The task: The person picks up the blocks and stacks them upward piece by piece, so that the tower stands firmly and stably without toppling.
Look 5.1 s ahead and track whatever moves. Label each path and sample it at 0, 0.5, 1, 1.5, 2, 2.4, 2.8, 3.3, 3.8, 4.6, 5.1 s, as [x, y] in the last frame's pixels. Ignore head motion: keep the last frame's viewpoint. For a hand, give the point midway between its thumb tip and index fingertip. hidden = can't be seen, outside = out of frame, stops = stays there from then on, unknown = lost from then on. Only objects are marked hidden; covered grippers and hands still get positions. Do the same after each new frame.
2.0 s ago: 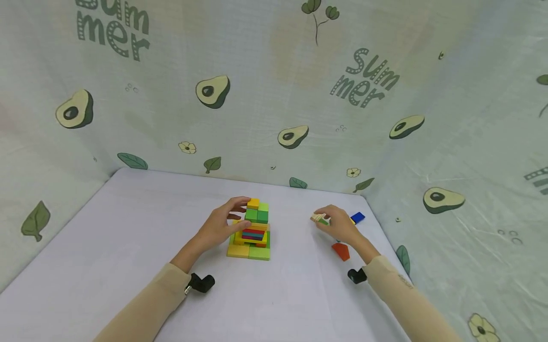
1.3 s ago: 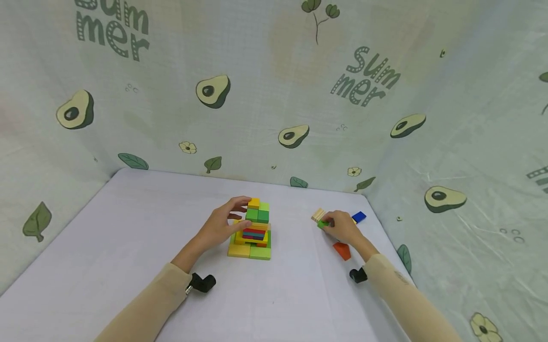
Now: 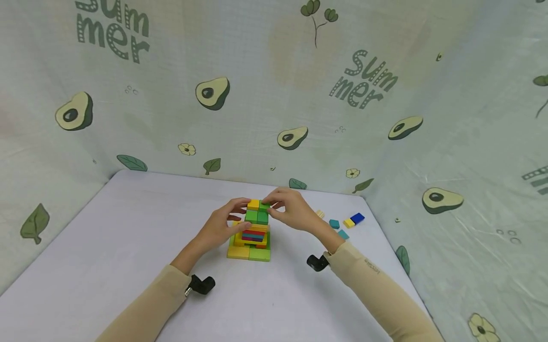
small teal square block: [334, 223] [334, 223] [334, 223] [334, 223] [332, 224] [311, 211] [271, 216] [264, 218] [256, 217] [251, 214] [252, 214]
right hand: [265, 210] [267, 209] [319, 219] [333, 225] [333, 226] [312, 214] [271, 220] [266, 223] [260, 223] [255, 221] [267, 218]

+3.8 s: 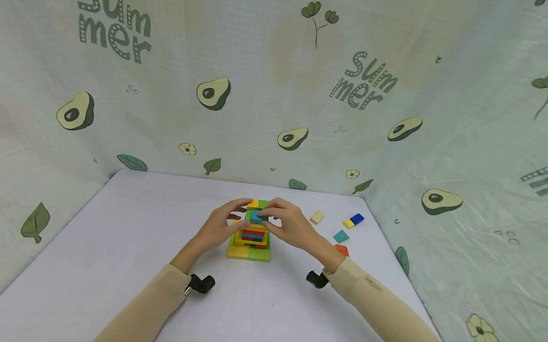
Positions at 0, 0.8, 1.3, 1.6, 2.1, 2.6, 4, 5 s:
small yellow square block: [348, 223] [348, 223] [348, 223] [348, 223] [348, 223] [347, 225] [268, 215] [264, 214]
right hand: [260, 222] [255, 220] [267, 218] [315, 217] [351, 226] [351, 229] [267, 220] [263, 219]

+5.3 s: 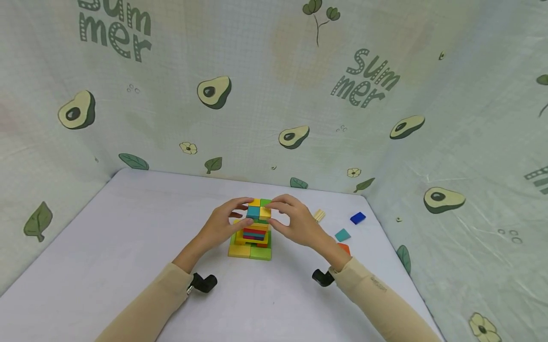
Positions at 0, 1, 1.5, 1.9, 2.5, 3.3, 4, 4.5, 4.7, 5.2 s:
natural wood rectangular block: [319, 216] [317, 216] [311, 218] [289, 202] [261, 201] stops
right hand: [269, 216] [320, 220] [315, 219] [290, 206] [264, 204] [276, 200] [354, 219] [361, 223] [362, 224] [354, 220]

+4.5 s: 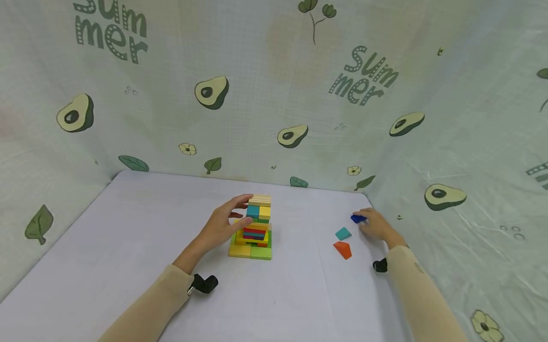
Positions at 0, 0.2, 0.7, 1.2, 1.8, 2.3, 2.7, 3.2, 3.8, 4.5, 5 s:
dark blue rectangular block: [358, 219] [360, 219] [353, 217] [307, 205] [269, 207] [263, 210] stops
teal triangular block: [343, 234] [343, 234] [343, 234] [343, 234] [343, 234] [343, 234] [343, 234] [343, 234] [343, 234] [343, 235] [336, 226]
right hand: [361, 222] [363, 222] [355, 218] [308, 208] [268, 211] [264, 214] [262, 214] [261, 215] [330, 226] [351, 236] [342, 229]

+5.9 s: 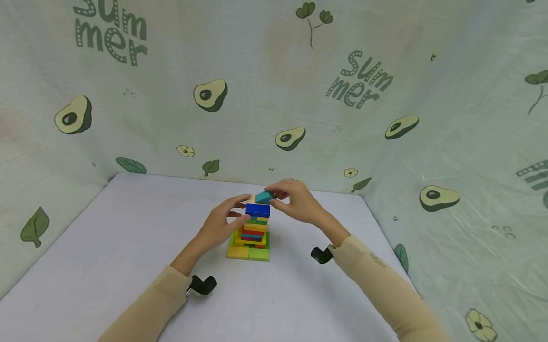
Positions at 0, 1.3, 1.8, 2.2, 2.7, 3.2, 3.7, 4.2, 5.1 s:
orange triangular block: [341, 249] [341, 249] [341, 249] [340, 250] [331, 239] [293, 214] [267, 206] [265, 207] [259, 206]
right hand: [268, 198] [281, 199] [336, 241] [343, 255] [335, 244] [297, 219] [271, 209] [271, 209] [265, 210]

